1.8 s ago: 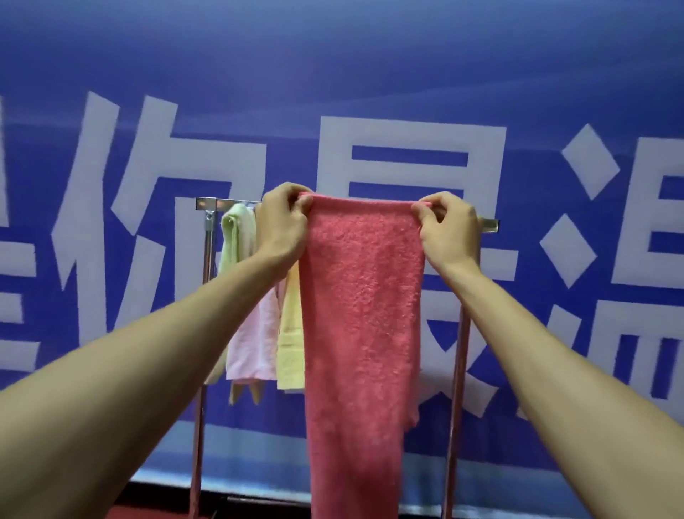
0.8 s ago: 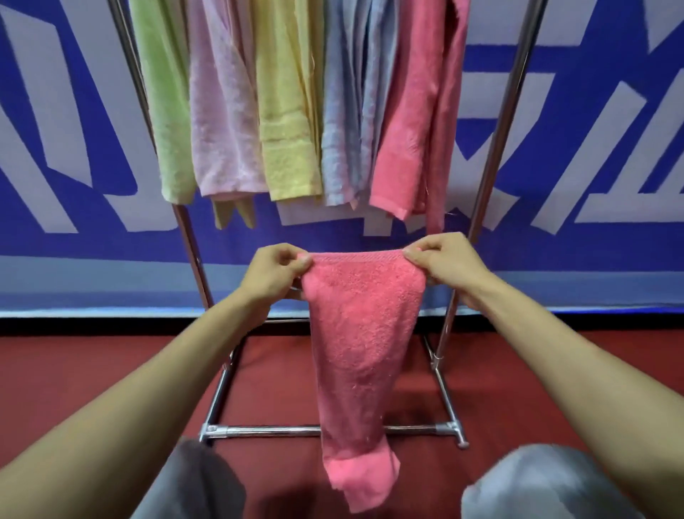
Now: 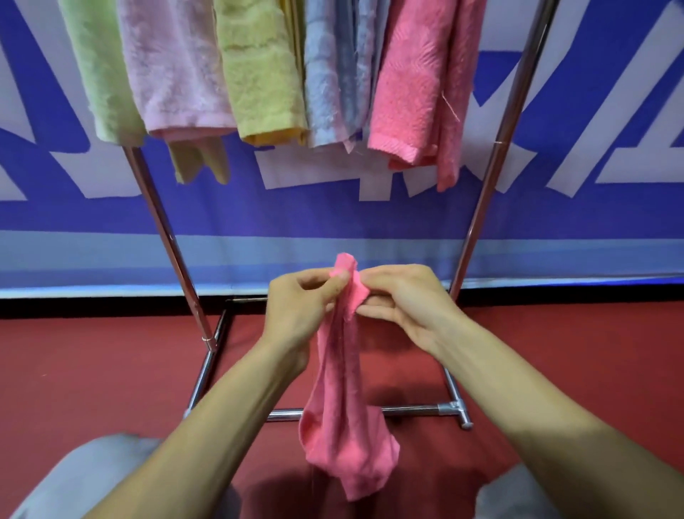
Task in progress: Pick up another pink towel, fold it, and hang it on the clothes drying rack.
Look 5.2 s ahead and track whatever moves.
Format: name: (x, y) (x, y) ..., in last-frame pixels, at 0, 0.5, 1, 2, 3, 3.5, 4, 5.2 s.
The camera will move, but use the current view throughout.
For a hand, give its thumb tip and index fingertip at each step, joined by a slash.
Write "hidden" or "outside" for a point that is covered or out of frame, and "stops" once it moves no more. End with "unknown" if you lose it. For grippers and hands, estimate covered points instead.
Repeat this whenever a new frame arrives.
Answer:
pink towel: (342, 380) (352, 381) (351, 388) (355, 378) (395, 193) (346, 301) (348, 368) (327, 365)
left hand: (352, 270)/(356, 274) (353, 313)/(358, 279) (320, 302)/(330, 269) (358, 264)/(364, 269) outside (307, 88)/(306, 100) (285, 256)/(296, 258) (306, 255)/(313, 266)
right hand: (359, 282)/(348, 281) (364, 272)/(355, 282) (355, 284)/(355, 279) (385, 277)/(385, 265) outside (357, 184)/(345, 203) (354, 304)/(358, 312) (347, 276)/(314, 295)

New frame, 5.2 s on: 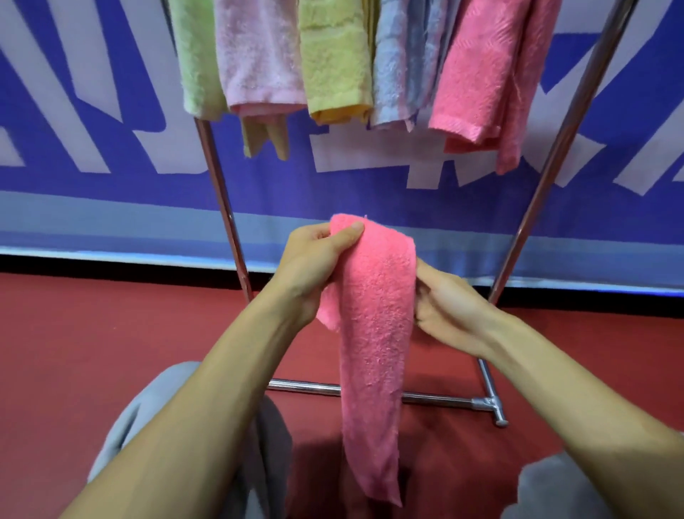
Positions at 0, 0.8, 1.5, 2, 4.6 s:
pink towel: (374, 332) (408, 318) (424, 335) (367, 326) outside
left hand: (363, 226)/(367, 239) (382, 225)/(390, 253) (426, 268)/(427, 275) (356, 225)/(350, 228) unknown
right hand: (399, 251)/(366, 266) (427, 239)/(420, 233) (467, 230)/(460, 232) (410, 246)/(382, 278) outside

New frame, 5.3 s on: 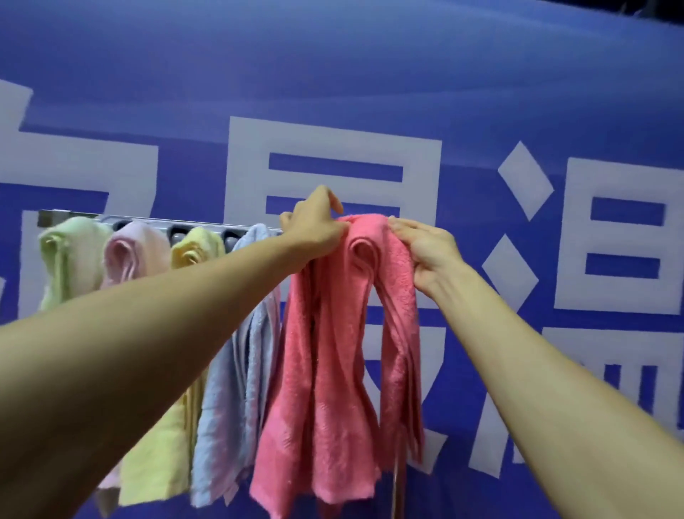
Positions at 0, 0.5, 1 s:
pink towel: (358, 342) (360, 365) (349, 395)
left hand: (350, 216)/(343, 210) (343, 240)/(341, 251) (304, 303)/(319, 289)
right hand: (382, 224)/(380, 224) (370, 264)/(373, 267) (376, 299)/(367, 291)

